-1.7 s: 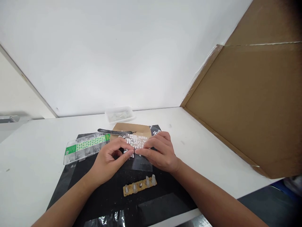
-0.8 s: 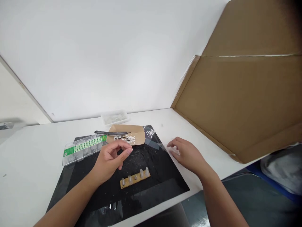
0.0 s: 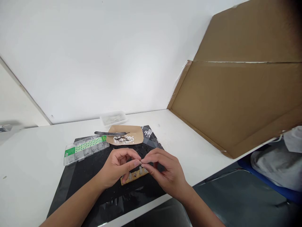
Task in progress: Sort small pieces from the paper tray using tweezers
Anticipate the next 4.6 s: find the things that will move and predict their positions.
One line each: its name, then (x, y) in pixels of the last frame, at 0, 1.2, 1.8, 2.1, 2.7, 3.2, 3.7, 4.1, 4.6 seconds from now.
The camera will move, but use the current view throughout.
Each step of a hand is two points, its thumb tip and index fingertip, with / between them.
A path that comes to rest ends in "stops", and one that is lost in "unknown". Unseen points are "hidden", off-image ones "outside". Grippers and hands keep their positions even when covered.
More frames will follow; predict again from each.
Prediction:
left hand: (138, 162)/(139, 161) (140, 177)/(141, 168) (135, 177)/(136, 174) stops
right hand: (145, 165)/(142, 163) (149, 172)/(146, 173) (145, 175)/(142, 175) (144, 176)/(142, 176) (143, 176)/(140, 175) (142, 172)/(138, 173) stops

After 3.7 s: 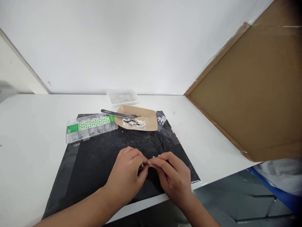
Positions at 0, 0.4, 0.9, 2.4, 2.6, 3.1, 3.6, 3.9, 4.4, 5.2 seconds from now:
decorated false nail tip: hidden hidden hidden (146, 164) (147, 164) (147, 164) (147, 163) (151, 163) (140, 141) (138, 129)
left hand: (146, 164)/(149, 166) (146, 164)/(149, 166) (146, 165)/(149, 166) (144, 166)/(147, 167) (144, 165)/(147, 166) (144, 165)/(147, 167) (144, 164)/(148, 166) (148, 164)/(153, 165) (137, 143)/(139, 143) (137, 132)/(136, 132)
right hand: (156, 162)/(151, 162) (155, 162)/(151, 162) (155, 162)/(150, 161) (153, 165)/(152, 159) (155, 166)/(158, 147) (154, 165)/(158, 146) (152, 166)/(154, 160) (152, 167)/(153, 159) (154, 144)/(150, 137) (141, 129)/(137, 132)

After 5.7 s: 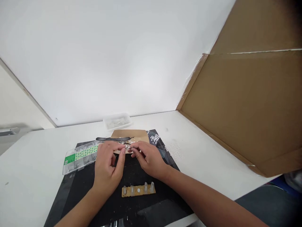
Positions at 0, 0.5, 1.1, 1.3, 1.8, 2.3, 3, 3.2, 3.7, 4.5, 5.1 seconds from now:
decorated false nail tip: (128, 148) (127, 154) (128, 155) (126, 156) (128, 154) (128, 155) (127, 156) (127, 156) (127, 156) (129, 158) (128, 155)
left hand: (122, 150)/(124, 147) (120, 158)/(125, 156) (122, 158)/(127, 156) (122, 158)/(127, 155) (123, 158)/(127, 155) (123, 158)/(127, 155) (123, 157)/(126, 155) (124, 157)/(126, 154) (124, 159)/(126, 154) (124, 160)/(127, 156) (124, 158)/(129, 153)
right hand: (133, 150)/(128, 149) (131, 154)/(127, 153) (130, 155)/(126, 155) (130, 156)/(127, 156) (130, 155)/(126, 155) (130, 155)/(126, 156) (129, 158)/(127, 158) (129, 160)/(127, 159) (130, 159)/(128, 158) (128, 161)/(127, 159) (129, 158)/(129, 157)

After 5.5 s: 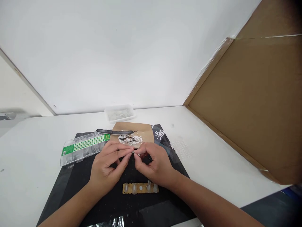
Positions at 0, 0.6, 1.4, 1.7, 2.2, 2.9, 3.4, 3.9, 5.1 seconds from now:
decorated false nail tip: (134, 152) (133, 154) (133, 154) (132, 155) (130, 155) (140, 137) (140, 137) (139, 138) (140, 189)
left hand: (128, 156)/(136, 151) (128, 155)/(135, 152) (128, 157)/(133, 154) (128, 156)/(131, 156) (119, 144)/(120, 144) (116, 139)/(118, 139) (114, 140)/(118, 137) (115, 141)/(119, 137) (137, 205)/(140, 185)
right hand: (136, 156)/(136, 157) (135, 157)/(134, 158) (135, 153)/(132, 155) (133, 155)/(131, 158) (133, 154)/(125, 154) (141, 137)/(139, 137) (140, 137)/(138, 136) (139, 139)/(138, 136) (143, 190)/(142, 189)

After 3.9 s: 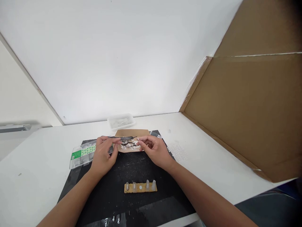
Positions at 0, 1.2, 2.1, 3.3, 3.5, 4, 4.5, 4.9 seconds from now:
decorated false nail tip: (138, 141) (140, 186) stops
left hand: (118, 145)/(121, 141) (137, 201)/(140, 183) (137, 195)/(137, 185) (137, 195)/(137, 184) (137, 195)/(137, 184) (136, 172)/(138, 173) (124, 162)/(138, 148) (122, 151)/(126, 139)
right hand: (138, 142)/(137, 140) (143, 188)/(142, 187) (145, 189)/(142, 188) (145, 188)/(142, 186) (146, 193)/(142, 182) (161, 172)/(153, 172) (156, 129)/(151, 130) (159, 129)/(156, 131)

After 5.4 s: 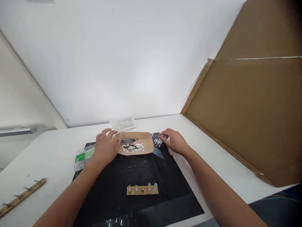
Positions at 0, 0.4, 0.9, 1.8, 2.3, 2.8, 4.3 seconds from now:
black tweezers: (123, 141) (126, 141) (116, 136) (127, 147) (125, 149) (120, 143) (125, 142)
left hand: (119, 140)/(121, 135) (124, 142)/(123, 140) (116, 140)/(114, 139) (126, 150)/(124, 151) (128, 150)/(121, 154) (122, 145)/(121, 142) (123, 147)/(124, 146)
right hand: (160, 136)/(159, 137) (163, 133)/(163, 134) (161, 133)/(160, 134) (165, 134)/(164, 137) (168, 132)/(162, 132) (170, 130)/(164, 132) (177, 132)/(175, 130)

